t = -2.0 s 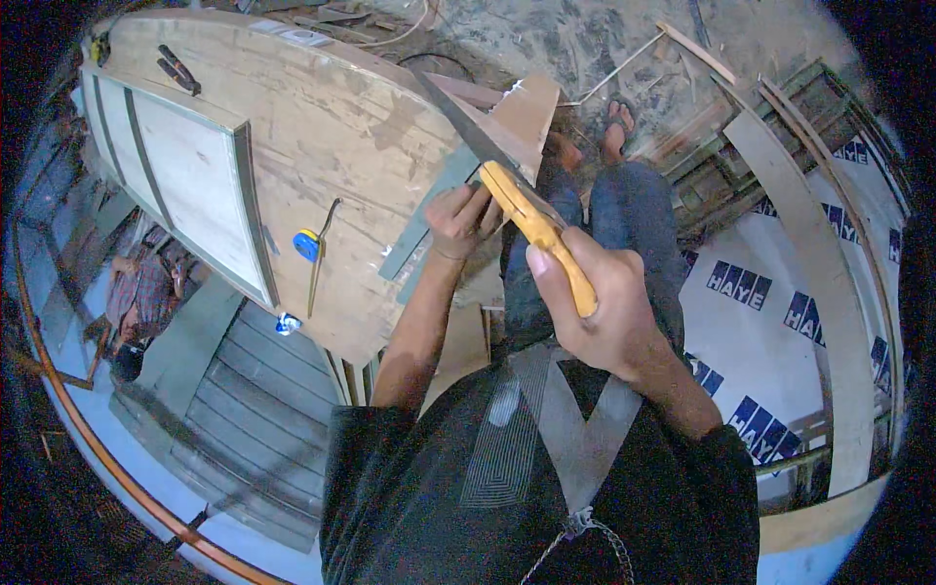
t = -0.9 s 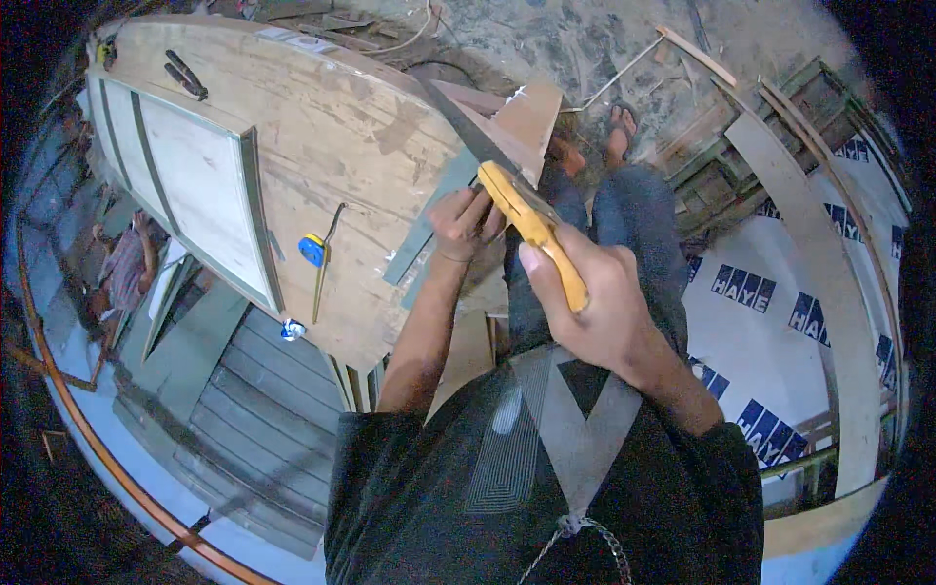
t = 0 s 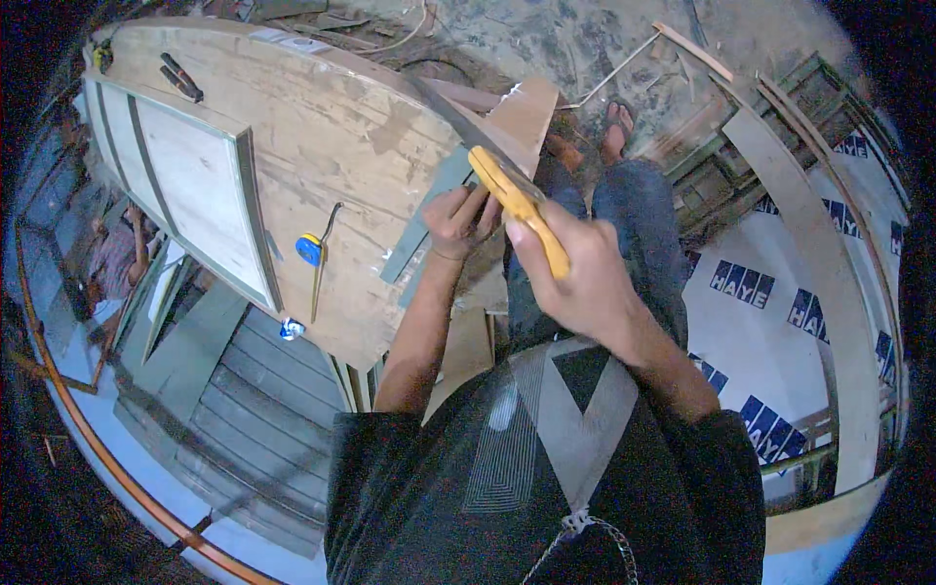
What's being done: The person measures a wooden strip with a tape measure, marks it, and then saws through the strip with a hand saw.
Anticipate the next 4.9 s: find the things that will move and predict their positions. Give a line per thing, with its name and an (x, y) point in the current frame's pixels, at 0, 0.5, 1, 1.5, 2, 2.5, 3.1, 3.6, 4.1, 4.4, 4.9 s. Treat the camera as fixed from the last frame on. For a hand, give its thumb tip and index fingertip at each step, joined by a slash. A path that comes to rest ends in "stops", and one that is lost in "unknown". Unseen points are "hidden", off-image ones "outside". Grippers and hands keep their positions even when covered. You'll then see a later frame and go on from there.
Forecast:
hand saw with yellow handle: (488, 170) (576, 112) (765, 204) (748, 182) (741, 161) (747, 177) (746, 180) (752, 175) (699, 96) (594, 71) (585, 56)
grey-green wooden strip: (423, 215) (423, 215) (406, 257) (418, 225) (440, 247) (443, 249) (441, 243) (352, 252) (437, 182) (460, 145) (437, 218)
grey-green wooden strip: (440, 246) (451, 228) (449, 222) (449, 222) (449, 222) (451, 228) (447, 223) (447, 194) (446, 175) (449, 182) (457, 200)
left hand: (494, 190)/(488, 183) (497, 177)/(491, 163) (459, 173)/(434, 163) (443, 178)/(416, 170) (473, 179)/(447, 173) (480, 181)/(449, 171) (478, 174)/(448, 161) (273, 229)/(268, 229) (377, 210)/(384, 214) (389, 198)/(403, 220) (392, 249)/(383, 254)
right hand: (522, 225)/(528, 214) (600, 161)/(603, 168) (779, 205)/(770, 198) (767, 182)/(758, 193) (758, 165)/(747, 173) (764, 178)/(753, 192) (765, 181)/(754, 193) (765, 177)/(753, 187) (677, 127)/(697, 107) (554, 132)/(574, 86) (548, 94)/(560, 69)

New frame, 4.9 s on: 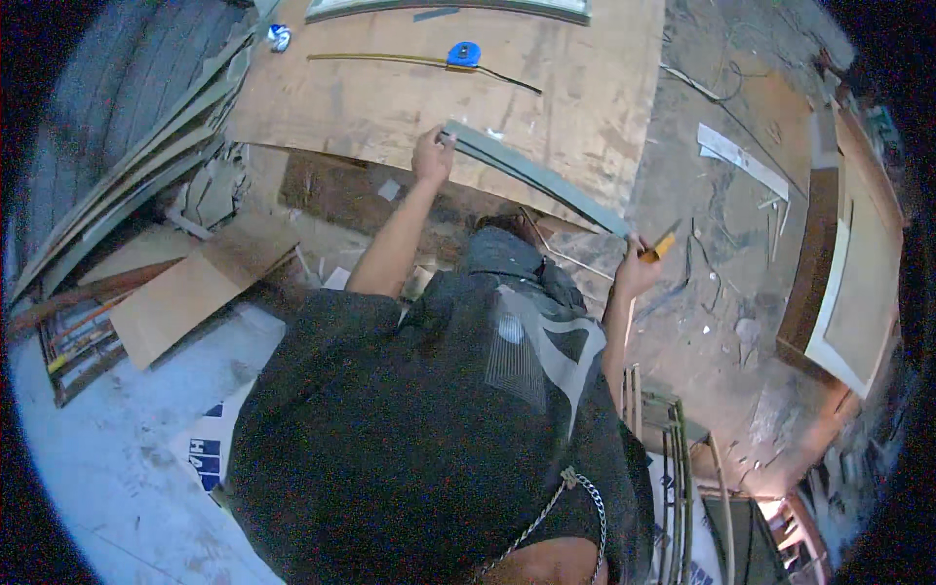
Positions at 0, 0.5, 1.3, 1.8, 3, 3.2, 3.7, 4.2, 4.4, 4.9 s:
hand saw with yellow handle: (663, 246) (664, 247) (684, 244) (682, 247) (681, 240) (687, 245) (673, 251) stops
grey-green wooden strip: (538, 173) (542, 182) (567, 188) stops
grey-green wooden strip: (532, 183) (536, 190) (562, 195) (560, 196) (558, 195) hidden hidden hidden hidden hidden
left hand: (453, 131)/(438, 122) (453, 141)/(450, 140) (481, 151)/(474, 149) (479, 163)/(480, 141) (475, 155)/(467, 156) (472, 156)/(465, 154) stops
right hand: (634, 230)/(645, 234) (638, 240)/(651, 244) (650, 228)/(677, 247) (653, 234)/(679, 250) (649, 228)/(677, 245) (648, 227)/(672, 237) (642, 235)/(662, 250) stops

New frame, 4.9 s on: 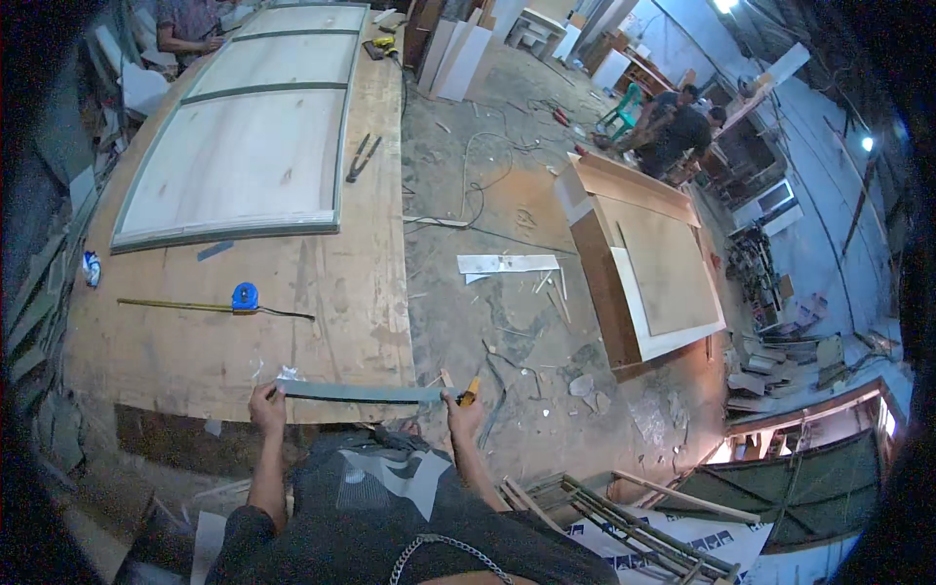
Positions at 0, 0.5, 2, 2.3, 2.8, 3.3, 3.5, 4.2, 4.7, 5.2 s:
hand saw with yellow handle: (471, 389) (470, 389) (502, 434) (443, 434) (428, 423) (429, 439) (432, 417) (448, 426) (433, 421) (437, 391)
grey-green wooden strip: (361, 392) (359, 393) (363, 393) (361, 395) (371, 390) (370, 390) (377, 392) (374, 391) (376, 392) (382, 393)
left hand: (280, 387)/(274, 381) (285, 387)/(277, 382) (412, 378)/(411, 367) (418, 383)/(413, 374) (407, 395)/(402, 377) (403, 395)/(403, 379) (408, 397)/(406, 382) stops
right hand: (443, 389)/(463, 391) (445, 389)/(470, 383) (493, 464)/(486, 470) (437, 466)/(435, 471) (427, 461)/(427, 465) (434, 476)/(433, 478) (439, 459)/(433, 465) (458, 464)/(445, 469) (440, 455)/(434, 455) (441, 434)/(434, 432)

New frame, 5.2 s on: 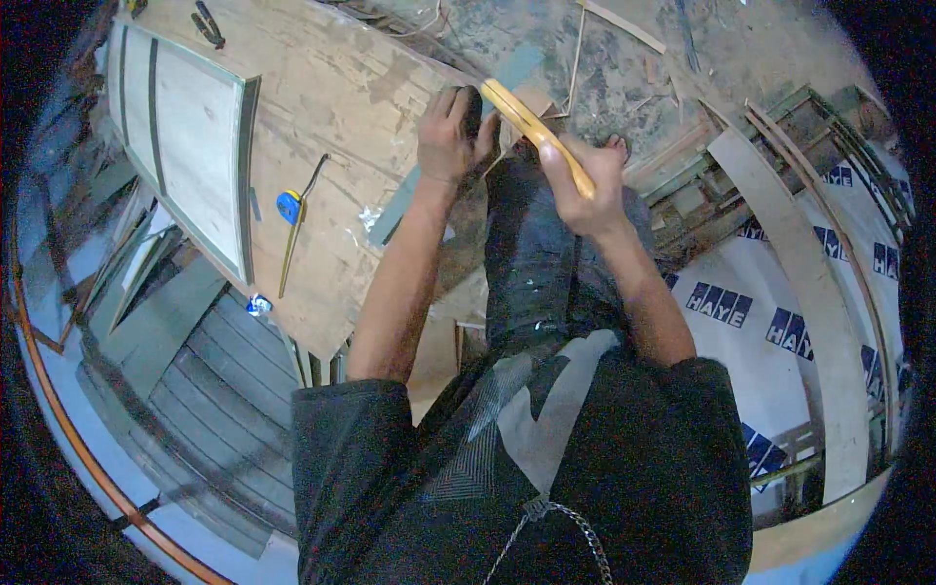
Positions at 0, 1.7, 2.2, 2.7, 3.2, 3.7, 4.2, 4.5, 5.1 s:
hand saw with yellow handle: (494, 94) (522, 140) (543, 136) (536, 148) (523, 128) (499, 93) (527, 97) (518, 108) (512, 122)
left hand: (492, 111)/(472, 91) (485, 115)/(460, 100) (488, 112)/(464, 102) (483, 116)/(461, 104) (483, 112)/(463, 101) (483, 104)/(458, 93) (476, 104)/(451, 96) (478, 104)/(453, 95) (488, 125)/(465, 110)
right hand: (551, 158)/(546, 154) (576, 191)/(569, 179) (593, 192)/(593, 197) (579, 194)/(567, 184) (576, 180)/(569, 165) (559, 146)/(555, 146) (586, 151)/(580, 162) (579, 161)/(574, 168) (568, 177)/(568, 171)

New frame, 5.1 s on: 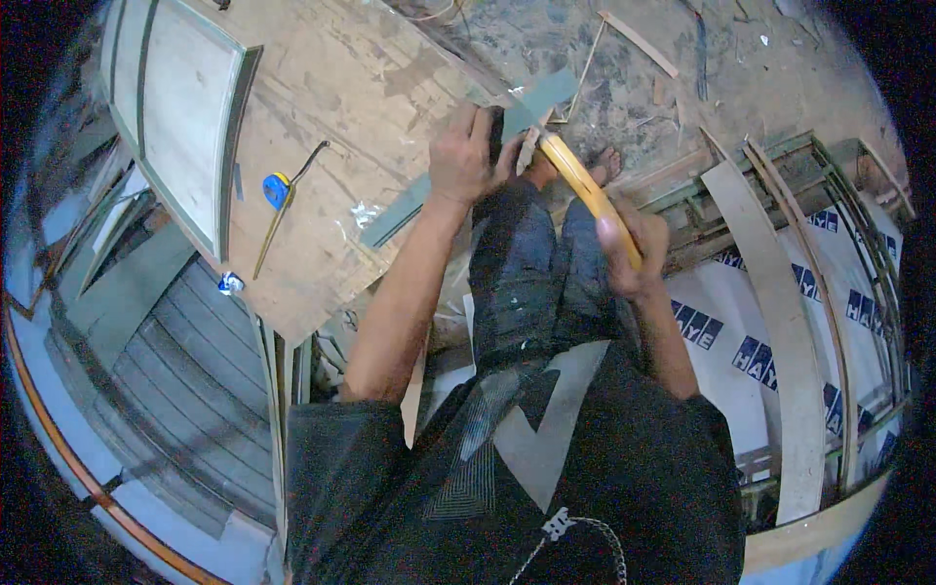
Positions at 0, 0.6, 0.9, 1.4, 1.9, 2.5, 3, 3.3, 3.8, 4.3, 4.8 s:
hand saw with yellow handle: (551, 145) (589, 147) (587, 132) (660, 39) outside (635, 3) (635, 4) (630, 2) outside outside (679, 9)
grey-green wooden strip: (467, 158) (474, 160) (458, 169) (460, 157) (483, 120) (500, 93) (492, 94) (490, 93) (484, 96) (487, 94) (504, 115)
grey-green wooden strip: (471, 167) (479, 169) (466, 181) (467, 167) (492, 129) (498, 118) (489, 121) (489, 119) (479, 134) (476, 139) hidden
left hand: (517, 135)/(497, 116) (529, 133)/(507, 113) (531, 128)/(506, 107) (536, 111)/(514, 80) (547, 91)/(529, 65) (550, 79)/(540, 62) (549, 85)/(535, 63) (549, 85)/(533, 63) (506, 118)/(473, 107) (509, 133)/(480, 119) (515, 158)/(472, 119)
right hand: (599, 214)/(597, 205) (629, 225)/(626, 204) (629, 198)/(624, 195) (652, 102)/(661, 102) (582, 19)/(608, 15) (604, 19)/(634, 16) (602, 20)/(631, 17) (601, 19)/(629, 16) (602, 17)/(628, 13) (603, 11)/(628, 9) (663, 2)/(661, 3)

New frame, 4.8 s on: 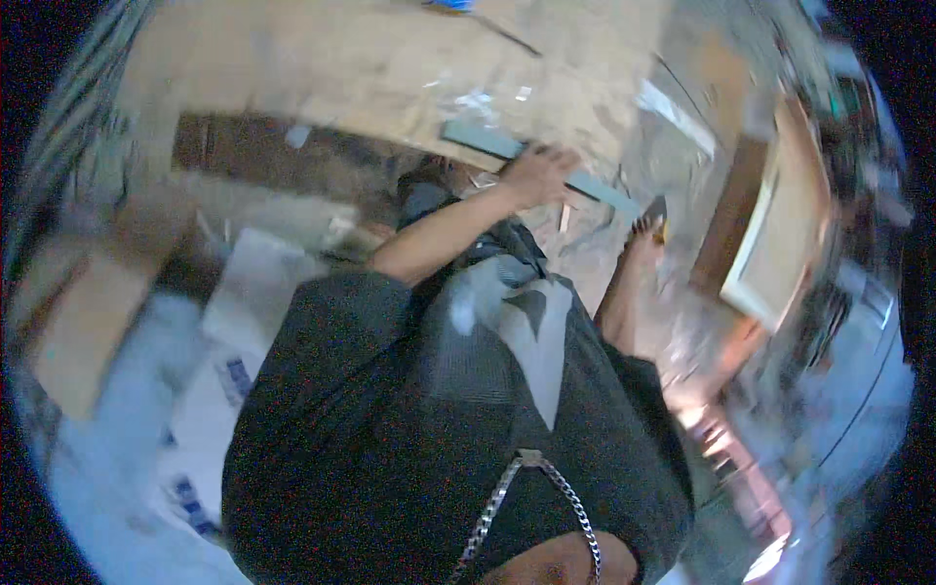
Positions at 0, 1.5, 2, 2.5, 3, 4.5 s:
hand saw with yellow handle: (657, 224) (584, 248) (585, 252) (596, 219) (609, 206) (618, 218)
grey-green wooden strip: (544, 167) (557, 177) (557, 176) (560, 180) (557, 177) (562, 165)
left hand: (565, 198)/(573, 161) (564, 191)/(579, 173) (567, 193)/(578, 173) (571, 196)/(582, 177) (569, 194)/(578, 175) (579, 181)/(580, 164)
right hand: (656, 216)/(651, 214) (582, 302)/(577, 307) (587, 305)/(576, 291) (592, 282)/(581, 275) (607, 268)/(591, 256) (615, 270)/(600, 261)

